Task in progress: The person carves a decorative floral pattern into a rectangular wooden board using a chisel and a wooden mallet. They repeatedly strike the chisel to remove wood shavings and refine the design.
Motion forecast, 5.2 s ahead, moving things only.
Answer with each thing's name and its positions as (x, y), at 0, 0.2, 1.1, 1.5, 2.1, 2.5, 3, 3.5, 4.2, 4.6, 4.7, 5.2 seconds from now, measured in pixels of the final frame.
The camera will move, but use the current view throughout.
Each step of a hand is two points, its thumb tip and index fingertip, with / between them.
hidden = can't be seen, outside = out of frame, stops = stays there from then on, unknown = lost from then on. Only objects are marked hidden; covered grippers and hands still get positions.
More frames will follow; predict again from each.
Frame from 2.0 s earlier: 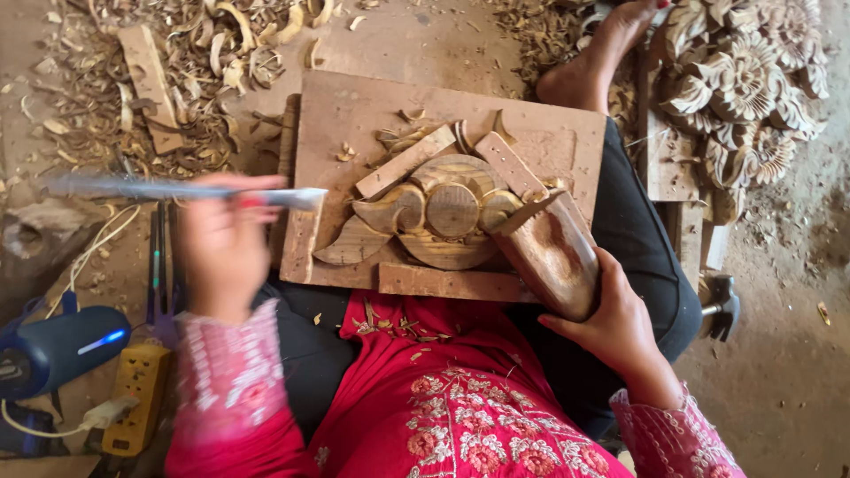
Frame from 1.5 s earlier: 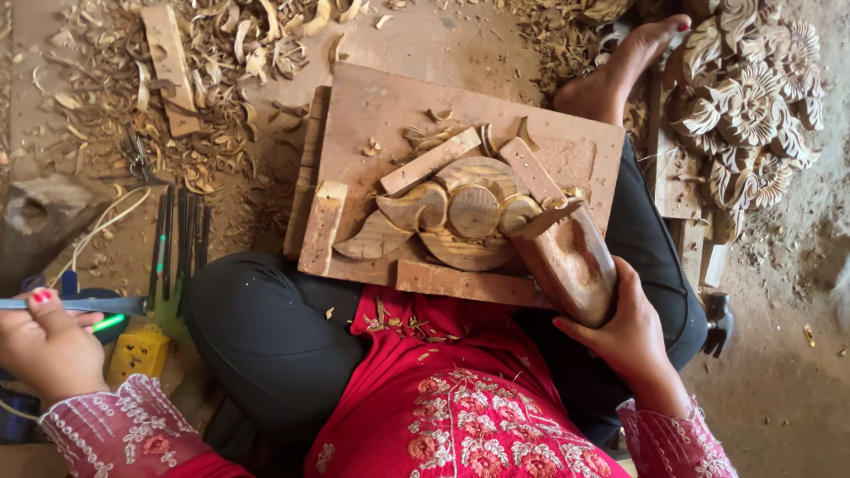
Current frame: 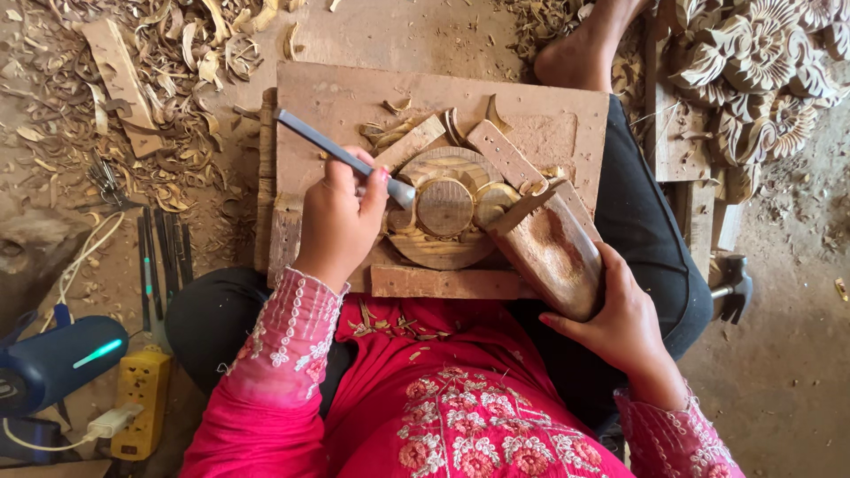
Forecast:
wooden mallet: (550, 250) (551, 251) (558, 100) (508, 86) (553, 106) (559, 231) (558, 268) (564, 253) (573, 142) (611, 141) (604, 142) (589, 150)
steel gouge with flared tip: (345, 157) (355, 157) (381, 163) (403, 165) (295, 245) (367, 278) (329, 206) (419, 202) (430, 189) (296, 174) (310, 171) (395, 200)
left hand: (385, 172)/(368, 159) (389, 173)/(374, 161) (406, 182)/(394, 171) (417, 175)/(408, 158) (345, 230)/(330, 226) (394, 252)/(377, 251) (371, 212)/(366, 212) (425, 219)/(411, 202) (426, 218)/(425, 192) (356, 196)/(347, 190) (366, 195)/(354, 190) (400, 215)/(397, 214)
right hand: (545, 320)/(599, 241) (547, 318)/(601, 240) (544, 200)/(691, 66) (554, 125)/(597, 25) (548, 183)/(639, 86) (558, 292)/(618, 214) (561, 322)/(609, 255) (570, 313)/(624, 236) (564, 200)/(667, 112) (588, 217)/(696, 142) (588, 220)/(688, 148) (575, 226)/(682, 151)

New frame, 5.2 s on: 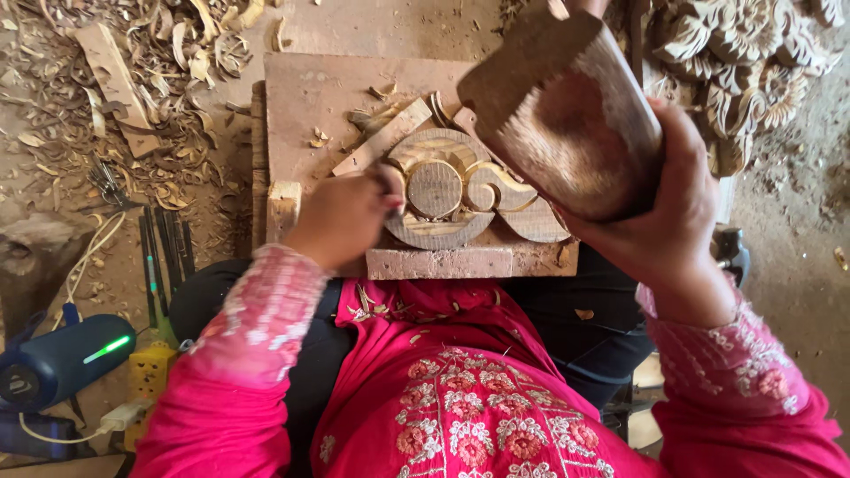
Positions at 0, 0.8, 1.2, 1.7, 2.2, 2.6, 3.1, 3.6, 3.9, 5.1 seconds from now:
wooden mallet: (568, 122) (563, 245) (562, 237) (548, 238) (559, 240) (556, 246) (553, 250) (557, 236) (496, 91) (633, 213)
steel gouge with flared tip: (385, 186) (115, 297) hidden hidden hidden hidden hidden hidden hidden hidden
narrow dark steel gouge: hidden hidden hidden hidden (99, 306) (256, 160) (412, 134) (409, 146) (400, 146) (437, 128)
left hand: (390, 200)/(387, 200) (130, 306)/(129, 304) (206, 274)/(183, 267) (205, 277)/(200, 281) (95, 295)/(103, 301) (289, 171)/(279, 165) (396, 165)/(397, 141) (398, 173)/(401, 158) (393, 177)/(398, 162) (466, 160)/(454, 145)
right hand: (560, 200)/(657, 117) (551, 299)/(594, 229) (534, 284)/(577, 216) (538, 290)/(583, 225) (540, 292)/(605, 243) (531, 301)/(602, 250) (532, 303)/(604, 252) (541, 290)/(613, 229) (547, 146)/(611, 56) (595, 273)/(671, 216)

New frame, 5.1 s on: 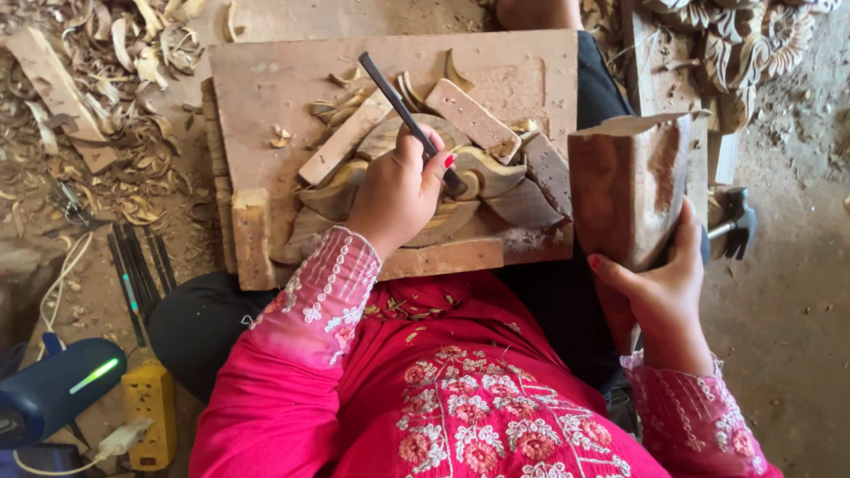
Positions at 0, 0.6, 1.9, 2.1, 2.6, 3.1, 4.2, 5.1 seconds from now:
wooden mallet: (630, 193) (618, 183) (537, 212) (524, 227) (561, 206) (575, 199) (545, 221) (549, 233)
narrow dark steel gouge: (409, 122) (448, 142) (149, 262) (18, 327) (152, 349) hidden hidden hidden
flat steel chisel: hidden hidden hidden hidden hidden hidden (308, 313) (374, 247)
left hand: (445, 154)/(430, 140) (475, 169)/(462, 157) (229, 239)/(226, 237) (47, 303)/(57, 307) (159, 325)/(167, 320) (192, 273)/(194, 273) (315, 310)/(319, 296) (425, 239)/(414, 237)
right hand: (593, 260)/(670, 192) (593, 253)/(674, 180) (540, 286)/(585, 197) (517, 298)/(563, 209) (533, 281)/(584, 205) (537, 270)/(582, 198) (519, 287)/(575, 215) (520, 334)/(583, 211)

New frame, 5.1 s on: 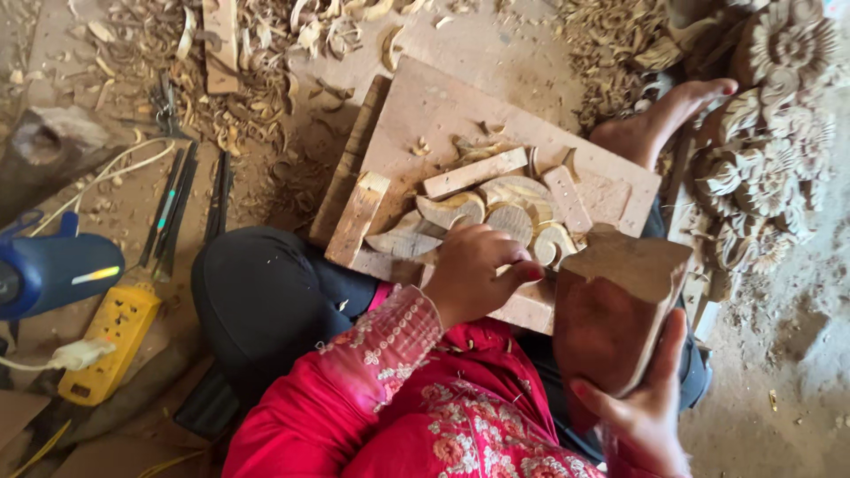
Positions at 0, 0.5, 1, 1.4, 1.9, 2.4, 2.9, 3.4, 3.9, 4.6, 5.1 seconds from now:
wooden mallet: (614, 319) (568, 269) (553, 278) (553, 278) (553, 278) (553, 278) (553, 278) (553, 278) (553, 278) (621, 299) (612, 303)
flat steel chisel: (485, 266) (470, 243) (363, 178) (369, 178) (374, 181) (369, 187) (375, 184) (372, 179) (377, 183) (492, 307) (512, 261)
left hand: (544, 278)/(521, 273) (507, 269)/(489, 258) (408, 172)/(396, 175) (411, 165)/(399, 173) (404, 172)/(398, 185) (401, 176)/(398, 191) (405, 173)/(402, 190) (403, 170)/(399, 185) (411, 175)/(403, 182) (538, 329)/(516, 311) (557, 270)/(533, 266)
right hand: (593, 390)/(677, 311) (567, 326)/(619, 259) (615, 165)/(633, 147) outside outside outside outside outside (623, 133)/(621, 98) (585, 329)/(664, 285) (577, 346)/(653, 297)

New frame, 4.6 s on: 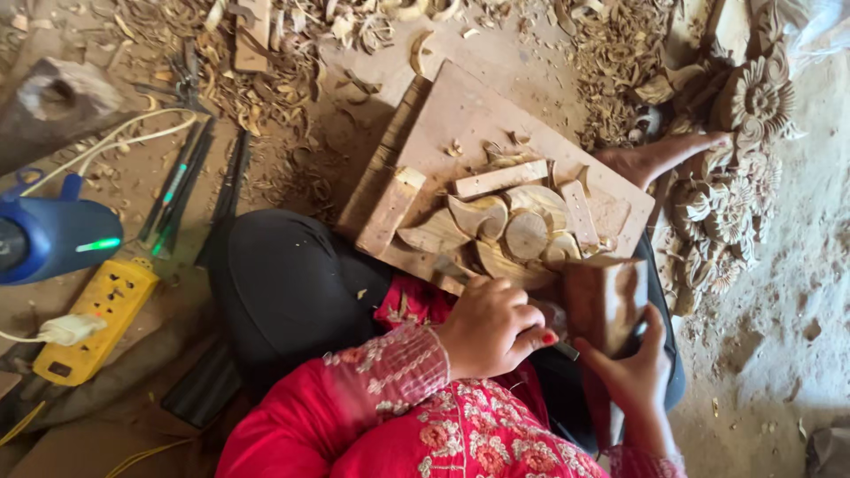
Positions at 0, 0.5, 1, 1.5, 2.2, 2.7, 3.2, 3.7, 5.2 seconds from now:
wooden mallet: (606, 316) (595, 319) (700, 331) (677, 324) (713, 259) (708, 222) (652, 187) (678, 141) (663, 172)
flat steel chisel: (511, 313) (529, 271) (521, 272) (533, 267) (533, 223) (516, 214) (509, 196) (491, 191) (488, 200)
left hand: (557, 338)/(533, 319) (574, 284)/(547, 278) (571, 283)/(541, 282) (575, 274)/(543, 273) (580, 220)/(552, 235) (563, 197)/(545, 210) (537, 174)/(526, 190) (526, 165)/(518, 178) (515, 181)/(506, 196)
right hand: (578, 341)/(651, 306) (567, 356)/(639, 316) (637, 376)/(700, 313) (634, 360)/(665, 304) (682, 307)/(684, 250) (678, 259)/(672, 199) (642, 188)/(629, 130) (628, 157)/(612, 101) (665, 217)/(612, 171)

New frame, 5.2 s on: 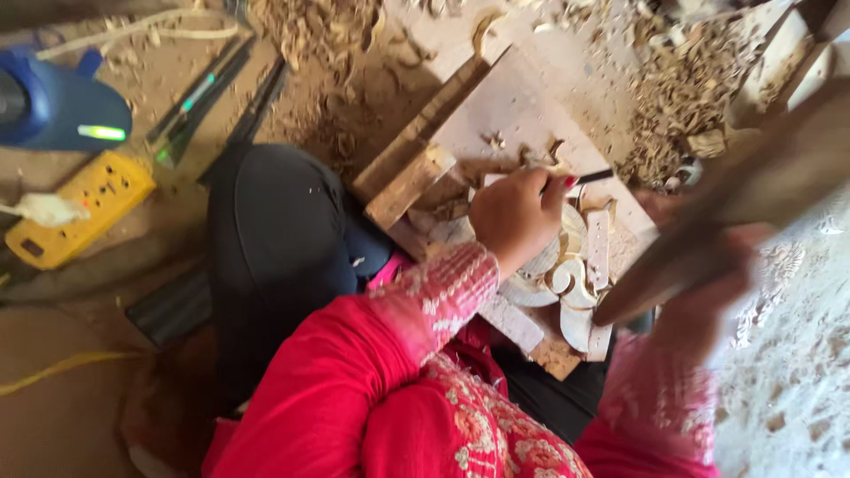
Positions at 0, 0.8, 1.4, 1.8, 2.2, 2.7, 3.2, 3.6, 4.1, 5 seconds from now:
wooden mallet: (737, 199) (665, 270) (650, 298) (611, 273) (601, 284) (601, 284) (601, 284) (601, 284) (601, 284) (571, 291)
flat steel chisel: (531, 194) (522, 216) (513, 238) (506, 290) (457, 174) (482, 188) (476, 188) (481, 194) (474, 178) (445, 239)
uncarved scalloped wooden blank: hidden outside outside outside outside outside outside (765, 36) (712, 105) (719, 138)
left hand: (567, 180)/(550, 195) (570, 209)/(541, 222) (568, 240)/(526, 245) (557, 331)/(532, 299) (506, 217)/(493, 194) (517, 212)/(497, 196) (512, 215)/(496, 199) (516, 214)/(504, 195) (512, 202)/(496, 184) (492, 276)/(479, 256)
right hand: (735, 242)/(680, 188) (656, 303)/(671, 229) (617, 334)/(636, 273) (576, 315)/(667, 258) (663, 243)/(658, 226) outside/(743, 8) outside/(761, 6) (816, 103)/(795, 98) (686, 158)/(676, 163) (547, 341)/(617, 319)

